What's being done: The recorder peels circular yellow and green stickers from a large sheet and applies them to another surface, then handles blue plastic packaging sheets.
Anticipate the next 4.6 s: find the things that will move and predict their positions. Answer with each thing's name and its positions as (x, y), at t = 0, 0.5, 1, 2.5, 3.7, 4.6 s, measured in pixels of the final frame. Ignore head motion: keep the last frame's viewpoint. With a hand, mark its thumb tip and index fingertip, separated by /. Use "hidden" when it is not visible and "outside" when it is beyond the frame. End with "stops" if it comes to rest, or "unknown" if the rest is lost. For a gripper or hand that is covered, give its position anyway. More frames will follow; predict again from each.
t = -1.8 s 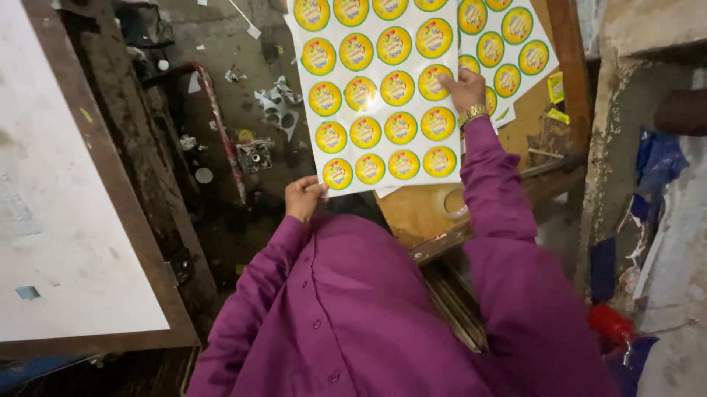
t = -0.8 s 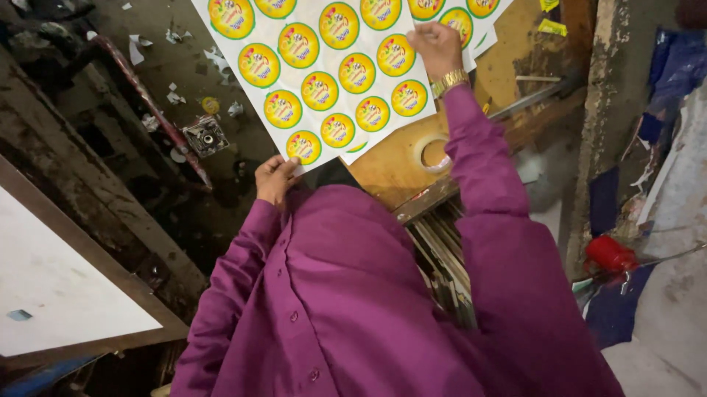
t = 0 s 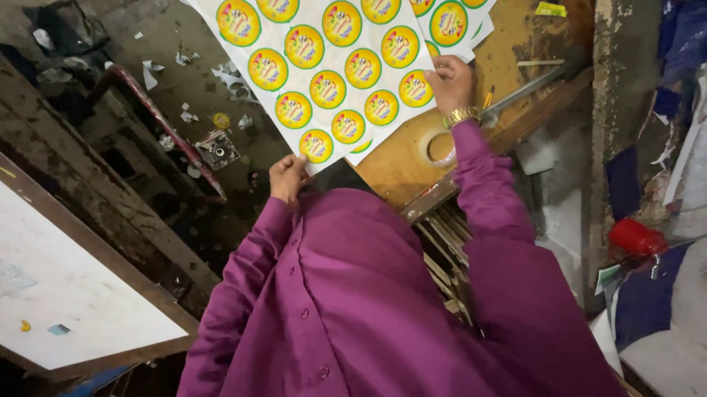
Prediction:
glossy sheet of round yellow stickers: (326, 39) (330, 54) (324, 56) (320, 6) stops
left hand: (304, 156)/(305, 162) (300, 161)/(305, 155) (305, 162)/(306, 158) (260, 234)/(254, 232) (258, 238)/(255, 234) (263, 226)/(259, 222)
right hand: (427, 74)/(433, 62) (440, 143)/(447, 132) (437, 169)/(436, 158) (430, 160)/(432, 147) (478, 132)/(481, 129) (364, 136)/(369, 87)

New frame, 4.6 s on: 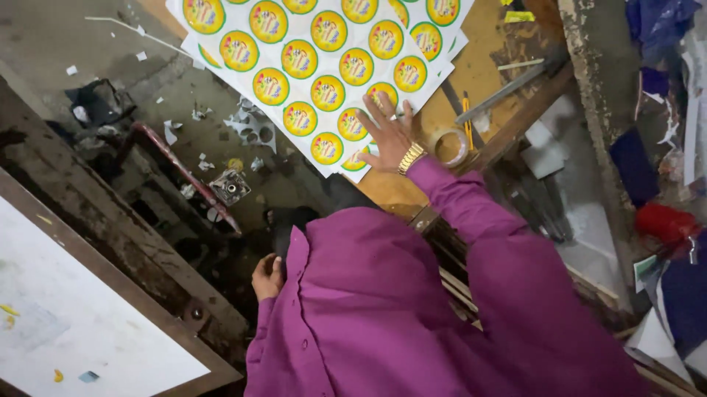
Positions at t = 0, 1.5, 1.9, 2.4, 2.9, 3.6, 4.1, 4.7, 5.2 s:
glossy sheet of round yellow stickers: (304, 44) (304, 44) (304, 44) (248, 52) (274, 32) (319, 62) (341, 3) (293, 48) (345, 54)
stack of yellow sticker sheets: (425, 28) (425, 28) (425, 28) outside outside (513, 145) stops
left hand: (278, 258)/(274, 254) (319, 172)/(313, 165) (312, 167)/(295, 157) (270, 160)/(263, 159) (275, 143)/(247, 117) (297, 163)/(287, 159) (304, 127)/(308, 113) (295, 167)/(299, 163) (264, 236)/(255, 226)
right hand: (361, 157)/(359, 111) (466, 130)/(486, 105) (418, 63)/(444, 18) (361, 116)/(360, 80) (390, 51)/(409, 8) (419, 123)/(453, 79) (359, 180)/(363, 144) (379, 155)/(379, 133) (338, 184)/(344, 163)

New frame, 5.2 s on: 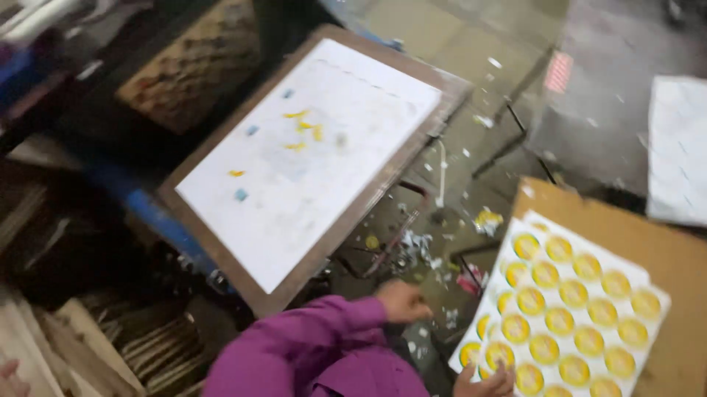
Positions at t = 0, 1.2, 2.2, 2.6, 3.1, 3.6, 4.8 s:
metal hex key: hidden hidden (335, 270) (327, 275) hidden hidden (344, 251)
left hand: (424, 314)/(419, 301) outside unknown
right hand: (475, 362)/(498, 362) outside (345, 272)/(331, 277) (337, 274)/(325, 281) (339, 286)/(336, 269) (325, 256)/(343, 244) (336, 271)/(336, 259)

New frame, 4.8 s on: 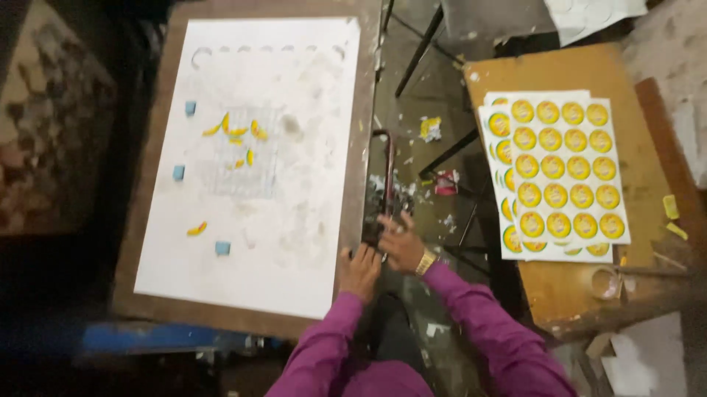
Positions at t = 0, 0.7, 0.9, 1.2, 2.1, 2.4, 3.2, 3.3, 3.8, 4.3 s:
metal hex key: (384, 229) (392, 73) (387, 68) hidden hidden hidden (402, 17) (403, 23) (403, 62) (522, 219)
left hand: (374, 267)/(377, 256) (383, 96)/(374, 74) (380, 70)/(376, 41) (385, 65)/(391, 42) (387, 71)/(384, 69) (383, 68)/(383, 62) (380, 75)/(384, 59) (380, 79)/(384, 65) (384, 69)/(388, 55) (386, 183)/(387, 174)
right hand: (390, 253)/(382, 241) (392, 77)/(385, 88) (384, 76)/(379, 88) (384, 81)/(379, 74) (411, 80)/(408, 75) (383, 38)/(385, 30) (393, 55)/(406, 9) (397, 54)/(406, 21) (397, 84)/(390, 79) (507, 258)/(508, 245)

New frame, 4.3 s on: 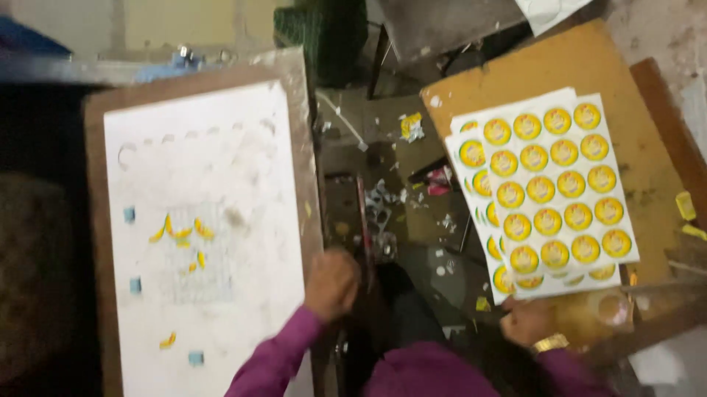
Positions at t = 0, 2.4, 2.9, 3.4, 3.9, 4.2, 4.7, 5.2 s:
metal hex key: (506, 309) hidden hidden hidden (601, 337) stops
brown metal plate faced with white paper: (204, 243) hidden (101, 387) stops
white and green patterned backing papers: hidden (178, 317) (109, 365) stops
right hand: (504, 315)/(503, 298) (129, 354)/(117, 337) (207, 373)/(200, 346) outside outside outside outside outside

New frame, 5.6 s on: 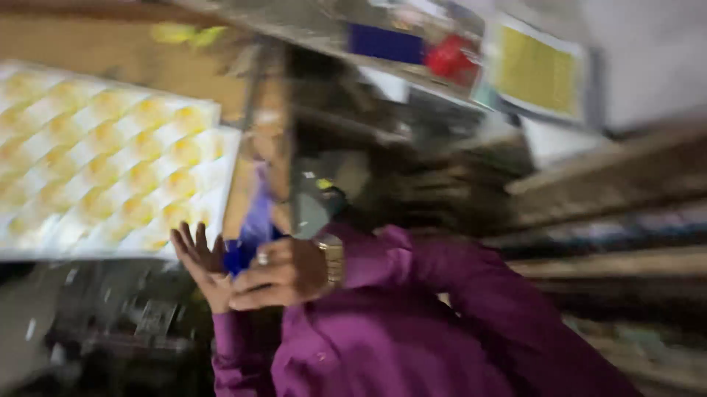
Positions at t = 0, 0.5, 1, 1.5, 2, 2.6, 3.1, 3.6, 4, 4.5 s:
blue carbon paper sheet: (254, 226) outside outside outside outside outside outside outside outside outside
left hand: (239, 252)/(188, 228) outside/(148, 384) outside outside outside outside outside outside outside outside
right hand: (254, 293)/(235, 299) (61, 381)/(40, 387) outside outside outside outside outside outside outside outside

